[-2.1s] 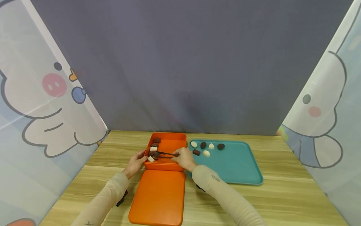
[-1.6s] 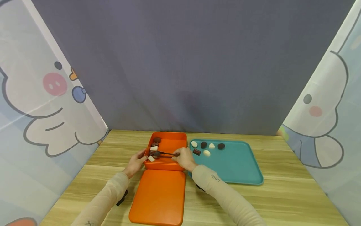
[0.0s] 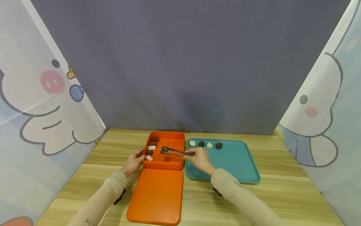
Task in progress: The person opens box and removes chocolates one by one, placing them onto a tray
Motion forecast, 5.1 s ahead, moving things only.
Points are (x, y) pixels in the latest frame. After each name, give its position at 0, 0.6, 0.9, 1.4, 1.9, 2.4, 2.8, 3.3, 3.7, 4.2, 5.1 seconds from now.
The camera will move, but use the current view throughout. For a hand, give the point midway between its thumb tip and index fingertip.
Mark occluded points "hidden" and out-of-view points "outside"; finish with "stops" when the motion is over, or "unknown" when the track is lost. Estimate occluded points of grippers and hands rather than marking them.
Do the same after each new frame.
metal tongs: (178, 152) (192, 149) (200, 149) (209, 150) (217, 152) (226, 150) (229, 152) (227, 153) (230, 154) stops
dark chocolate piece: (165, 149) (177, 146) (186, 144) (194, 145) (202, 146) (211, 144) (214, 146) (213, 148) (215, 149) (216, 150) (216, 152)
right hand: (183, 158) (197, 156) (206, 155) (215, 157) (224, 158) (233, 156) (236, 159) (235, 160) (237, 161) stops

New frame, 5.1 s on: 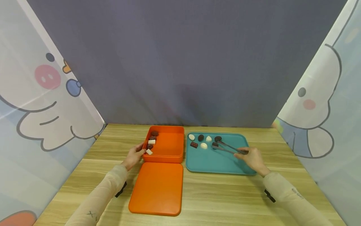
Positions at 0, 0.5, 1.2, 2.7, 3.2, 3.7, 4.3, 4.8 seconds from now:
metal tongs: (231, 149) (226, 145) (203, 141) (173, 144) (167, 149) (163, 151) stops
right hand: (238, 155) (232, 150) (208, 146) (177, 149) (170, 153) (166, 155) stops

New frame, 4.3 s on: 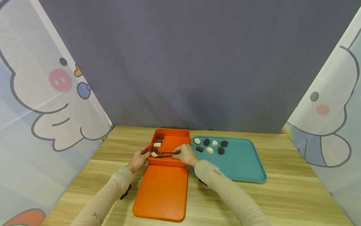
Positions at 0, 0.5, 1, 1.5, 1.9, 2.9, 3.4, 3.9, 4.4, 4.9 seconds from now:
metal tongs: (168, 154) (167, 154) (168, 153) (172, 152) (177, 149) (205, 144) (219, 143) (232, 146) (243, 148) (248, 147)
white rectangular chocolate: (155, 154) (154, 154) (155, 153) (159, 152) (163, 149) (188, 142) (201, 140) (214, 141) (225, 142) (231, 143)
right hand: (170, 158) (171, 158) (172, 157) (177, 156) (183, 153) (212, 150) (226, 149) (241, 151) (253, 154) (258, 154)

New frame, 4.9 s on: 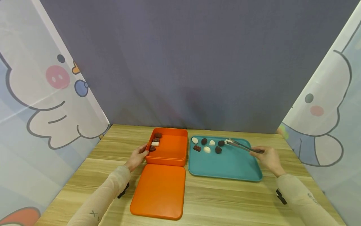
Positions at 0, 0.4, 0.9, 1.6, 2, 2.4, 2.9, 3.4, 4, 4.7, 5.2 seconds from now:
metal tongs: (245, 147) (248, 148) (248, 148) (247, 150) (245, 150) (247, 148) (241, 143) (219, 141) (200, 141) (190, 145) (183, 146)
right hand: (254, 153) (256, 154) (258, 156) (255, 158) (254, 157) (254, 155) (248, 149) (226, 147) (207, 146) (196, 150) (188, 151)

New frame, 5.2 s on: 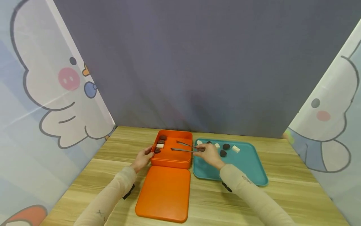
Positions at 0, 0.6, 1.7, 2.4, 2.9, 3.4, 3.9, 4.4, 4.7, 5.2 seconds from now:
metal tongs: (188, 148) (180, 149) (169, 152) (169, 151) (169, 150) (170, 150) (171, 149) (173, 149) (174, 149) (182, 146)
brown chocolate piece: (157, 151) (157, 151) (157, 151) (157, 151) (158, 151) (158, 150) (159, 148) (160, 148) (162, 148) (168, 145)
right hand: (194, 153) (184, 154) (173, 156) (173, 154) (172, 154) (173, 154) (174, 154) (177, 154) (179, 154) (187, 151)

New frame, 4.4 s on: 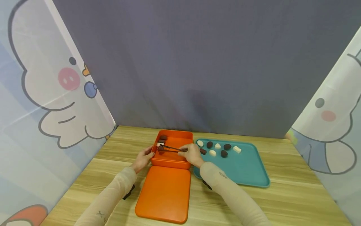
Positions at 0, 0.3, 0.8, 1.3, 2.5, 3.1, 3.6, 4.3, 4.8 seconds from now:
metal tongs: (173, 149) (175, 149) (182, 147) (190, 147) (222, 152) (236, 155) (246, 155) (253, 159) (252, 160)
brown chocolate piece: (161, 148) (162, 148) (168, 145) (175, 143) (205, 147) (218, 149) (227, 148) (235, 151) (235, 153)
right hand: (177, 154) (179, 154) (187, 152) (196, 152) (230, 159) (245, 162) (255, 162) (263, 167) (261, 168)

